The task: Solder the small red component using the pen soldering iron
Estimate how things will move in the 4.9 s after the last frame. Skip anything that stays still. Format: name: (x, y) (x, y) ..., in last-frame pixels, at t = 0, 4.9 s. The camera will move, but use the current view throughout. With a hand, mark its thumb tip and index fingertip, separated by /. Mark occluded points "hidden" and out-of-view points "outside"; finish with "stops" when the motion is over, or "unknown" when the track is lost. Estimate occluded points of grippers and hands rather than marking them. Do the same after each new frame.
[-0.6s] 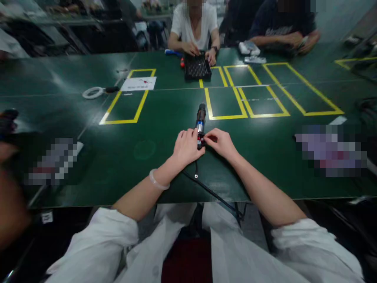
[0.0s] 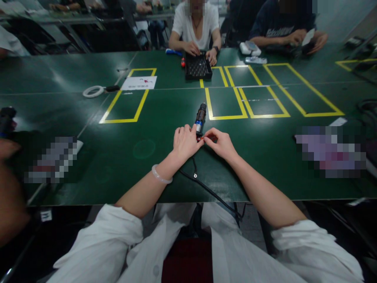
black and blue corded pen tool: (200, 123) (102, 116)
small red component: (201, 138) (104, 126)
left hand: (203, 138)/(196, 128) (125, 150)/(127, 148)

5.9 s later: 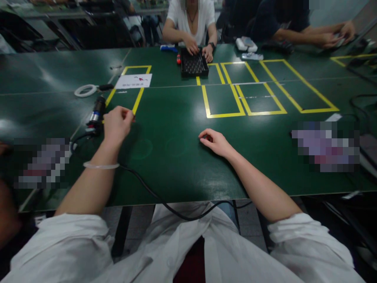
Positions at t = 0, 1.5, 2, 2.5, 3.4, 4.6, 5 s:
black and blue corded pen tool: (97, 116) (97, 116) (97, 116) (97, 116) (97, 116) (98, 115) (140, 115)

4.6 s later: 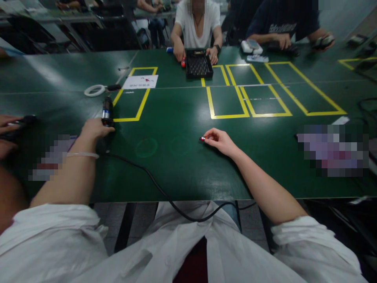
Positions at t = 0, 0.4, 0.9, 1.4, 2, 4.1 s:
black and blue corded pen tool: (107, 113) (147, 113) (201, 123) (204, 124) (204, 122) (118, 110)
left hand: (118, 130)/(104, 127) (157, 131)/(147, 123) (202, 143)/(197, 130) (204, 144)/(199, 130) (206, 139)/(198, 128) (145, 116)/(144, 115)

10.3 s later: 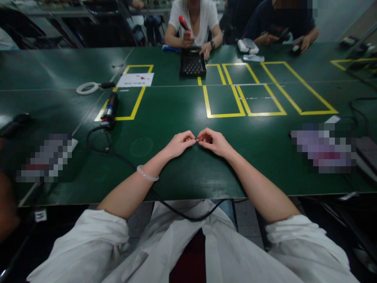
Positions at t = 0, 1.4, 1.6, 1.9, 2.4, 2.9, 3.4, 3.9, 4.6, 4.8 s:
black and blue corded pen tool: (110, 109) (111, 107) (114, 108) (139, 114) (196, 123) (200, 125) (200, 125) (204, 123) (160, 115) (127, 111)
small red component: (197, 139) (198, 139) (198, 140) (198, 140) (200, 136) (201, 138) (199, 138) (199, 139) (152, 133) hidden
left hand: (196, 142)/(194, 143) (119, 121)/(107, 118) (128, 123)/(113, 118) (150, 130)/(140, 122) (201, 147)/(194, 129) (202, 148)/(196, 130) (201, 147)/(195, 129) (205, 140)/(198, 126) (158, 134)/(149, 120) (131, 127)/(121, 117)
right hand: (200, 144)/(199, 140) (200, 141)/(200, 138) (200, 141)/(200, 138) (199, 141)/(199, 139) (201, 138)/(204, 135) (201, 141)/(204, 138) (202, 141)/(201, 140) (207, 139)/(202, 139) (205, 139)/(201, 138) (204, 140)/(201, 138)

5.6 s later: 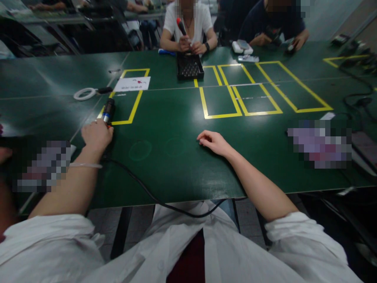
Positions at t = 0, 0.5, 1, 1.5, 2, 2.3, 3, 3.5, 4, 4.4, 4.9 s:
left hand: (114, 127)/(100, 124) (116, 118)/(109, 118) (190, 131)/(193, 128) (198, 144)/(200, 131) (196, 138)/(199, 137) (197, 140)/(196, 143) (198, 143)/(196, 143) (197, 140)/(196, 143) (198, 143)/(196, 143) stops

